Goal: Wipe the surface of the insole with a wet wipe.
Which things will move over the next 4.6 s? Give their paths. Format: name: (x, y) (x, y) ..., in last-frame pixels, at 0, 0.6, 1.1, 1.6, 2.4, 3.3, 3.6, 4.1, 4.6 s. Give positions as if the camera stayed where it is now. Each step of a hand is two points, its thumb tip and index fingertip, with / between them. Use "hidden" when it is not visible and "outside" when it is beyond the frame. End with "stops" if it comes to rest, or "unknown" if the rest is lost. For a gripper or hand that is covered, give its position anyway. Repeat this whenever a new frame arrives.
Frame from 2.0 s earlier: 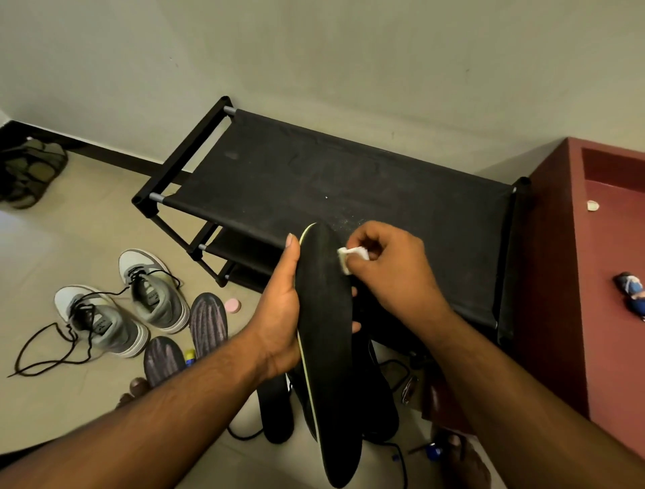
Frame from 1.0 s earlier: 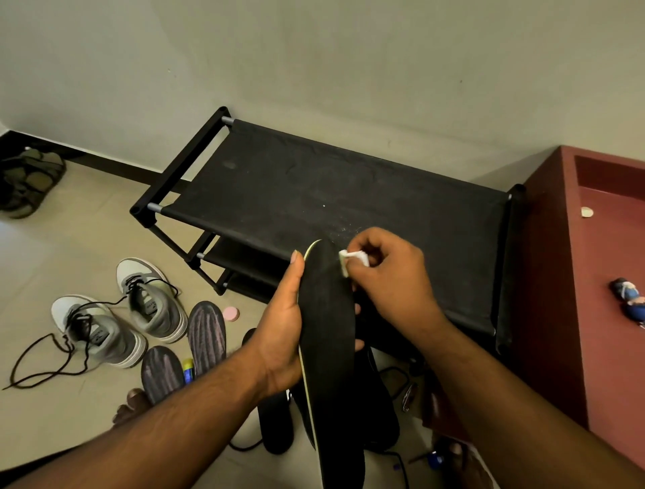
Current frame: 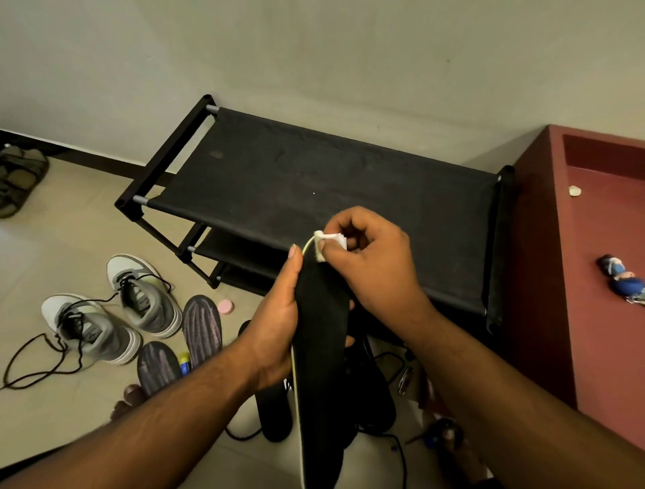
black insole with green edge: (321, 363) (312, 345) (301, 315) (270, 305) (230, 443) stops
dark insole with white edge: (203, 331) (203, 331) (203, 331) (203, 331) (203, 331) (203, 331) (203, 331) (194, 328) (104, 348)
folded white wet wipe: (328, 244) (341, 253) (328, 264) (314, 288) (277, 402) (262, 421) (269, 415) (277, 404) (222, 377)
left hand: (295, 246)/(347, 261) (281, 239)/(341, 265) (258, 237)/(323, 248) (200, 225)/(270, 228) (229, 377)/(227, 386) (226, 362)/(191, 356) (223, 351)/(186, 339) (222, 327)/(178, 308) (201, 294)/(112, 281)
right hand: (323, 241)/(325, 238) (340, 252)/(343, 244) (325, 265)/(329, 257) (314, 286)/(314, 281) (277, 400)/(278, 394) (259, 420)/(261, 414) (266, 415)/(268, 409) (274, 402)/(275, 397) (217, 378)/(214, 369)

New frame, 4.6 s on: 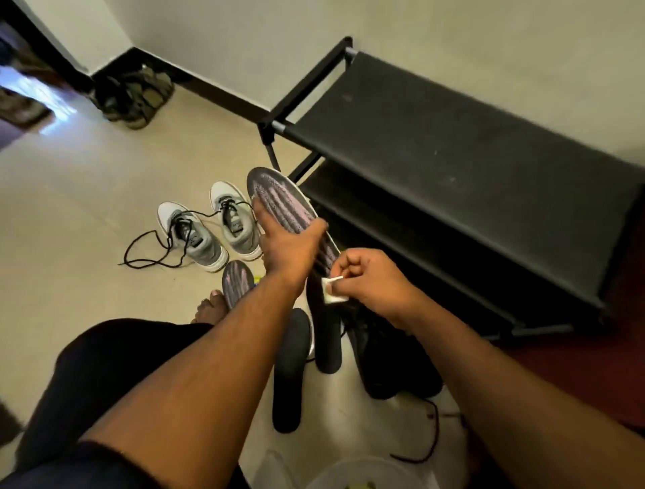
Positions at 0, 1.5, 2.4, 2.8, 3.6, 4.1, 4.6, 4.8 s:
dark insole with white edge: (296, 222) (274, 184) (324, 179) (353, 204) (366, 215) (359, 223) (345, 196) (346, 199)
folded white wet wipe: (334, 289) (365, 203) (377, 178) (410, 154) (394, 177) (405, 166) (376, 203) (394, 174)
left hand: (325, 218)/(255, 189) (246, 113)/(315, 129) (300, 119)/(362, 147) (339, 146)/(393, 192) (351, 160)/(401, 206) (343, 157)/(389, 203) (331, 147)/(377, 191) (332, 146)/(382, 186)
right hand: (328, 289)/(330, 281) (359, 205)/(366, 192) (375, 172)/(381, 166) (407, 156)/(404, 143) (401, 169)/(391, 174) (411, 168)/(397, 157) (378, 207)/(366, 201) (395, 183)/(387, 172)

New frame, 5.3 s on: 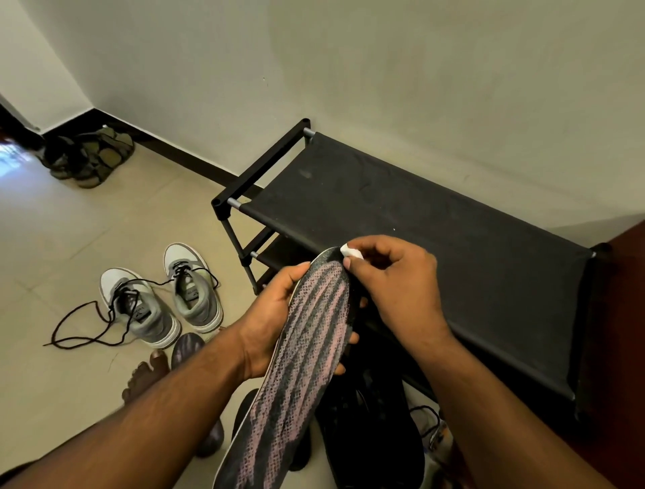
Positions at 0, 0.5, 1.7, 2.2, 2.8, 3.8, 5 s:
dark insole with white edge: (295, 371) (280, 376) (287, 368) (284, 358) (283, 362) (277, 363) (291, 330)
folded white wet wipe: (352, 252) (306, 290) (342, 263) (323, 302) (314, 287) (306, 298) (317, 334)
left hand: (316, 266)/(362, 308) (310, 259)/(353, 305) (316, 252)/(361, 300) (295, 244)/(342, 285) (299, 245)/(345, 275) (306, 245)/(338, 291) (252, 230)/(310, 245)
right hand: (349, 254)/(346, 247) (306, 291)/(297, 282) (347, 272)/(338, 262) (327, 306)/(317, 299) (315, 289)/(306, 282) (322, 313)/(315, 314) (317, 336)/(305, 336)

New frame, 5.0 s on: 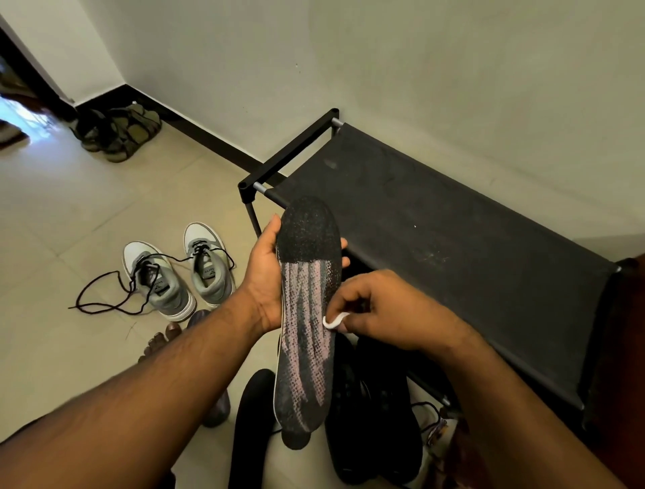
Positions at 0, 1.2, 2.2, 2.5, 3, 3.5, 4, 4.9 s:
dark insole with white edge: (307, 315) (327, 349) (315, 326) (326, 340) (330, 340) (326, 336) (321, 329) (315, 325)
folded white wet wipe: (335, 321) (350, 269) (318, 338) (333, 271) (344, 256) (325, 292) (316, 286) (324, 324)
left hand: (278, 214)/(332, 234) (325, 239)/(375, 272) (310, 223)/(360, 258) (328, 232)/(378, 270) (335, 241)/(377, 272) (326, 233)/(369, 265) (321, 228)/(365, 262) (311, 223)/(356, 257)
right hand: (334, 322)/(323, 321) (355, 268)/(346, 261) (324, 336)/(309, 330) (338, 270)/(332, 266) (354, 256)/(346, 250) (332, 286)/(322, 277) (322, 292)/(315, 286) (331, 327)/(322, 321)

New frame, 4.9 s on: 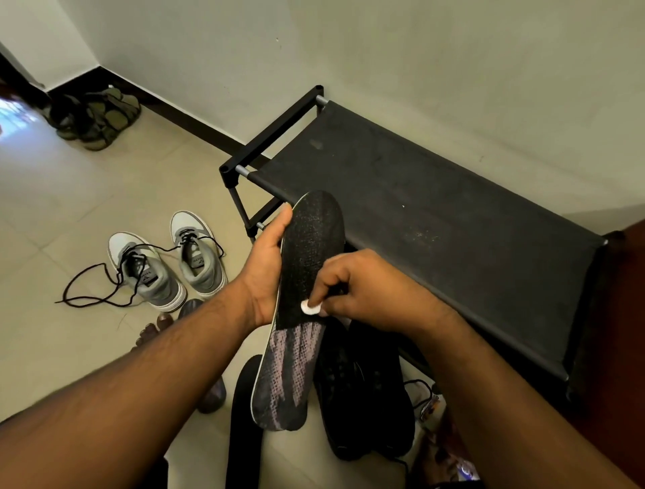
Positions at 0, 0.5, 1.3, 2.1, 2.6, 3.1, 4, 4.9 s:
dark insole with white edge: (301, 309) (310, 313) (283, 242) (304, 225) (327, 243) (327, 242) (325, 240) (315, 237)
folded white wet wipe: (310, 308) (347, 238) (316, 275) (317, 261) (338, 244) (336, 249) (308, 266) (293, 303)
left hand: (294, 205)/(341, 239) (307, 211)/(356, 246) (241, 175)/(308, 194) (283, 191)/(342, 223) (297, 207)/(359, 236) (303, 209)/(360, 237) (306, 205)/(355, 237) (301, 204)/(344, 240)
right hand: (318, 311)/(308, 305) (352, 241)/(349, 239) (318, 284)/(322, 267) (320, 265)/(317, 261) (345, 244)/(339, 240) (344, 244)/(337, 241) (312, 271)/(309, 265) (300, 308)/(295, 300)

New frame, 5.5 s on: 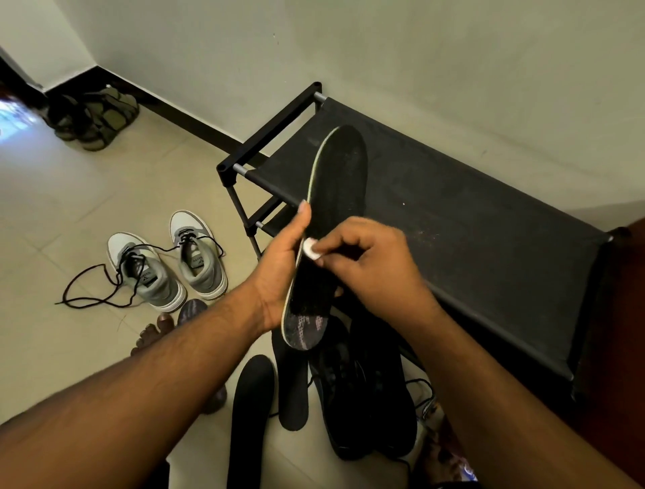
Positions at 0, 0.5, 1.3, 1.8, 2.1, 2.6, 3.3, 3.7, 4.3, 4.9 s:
dark insole with white edge: (326, 236) (298, 227) (294, 223) (288, 220) (290, 221) (298, 225) (264, 205) (263, 207) (260, 205) (255, 204)
folded white wet wipe: (312, 249) (292, 292) (316, 262) (305, 297) (309, 270) (322, 258) (315, 267) (318, 271) (301, 281) (303, 278)
left hand: (314, 204)/(356, 236) (276, 190)/(335, 226) (265, 185)/(331, 213) (258, 187)/(322, 209) (260, 184)/(326, 208) (272, 190)/(330, 217) (229, 172)/(302, 195) (224, 174)/(302, 197) (220, 175)/(297, 193) (216, 174)/(297, 191)
right hand: (314, 255)/(313, 249) (300, 287)/(291, 279) (318, 257)/(316, 253) (309, 294)/(303, 287) (309, 270)/(308, 269) (324, 254)/(323, 252) (317, 263)/(313, 250) (318, 268)/(312, 261) (305, 276)/(303, 272) (306, 275)/(304, 269)

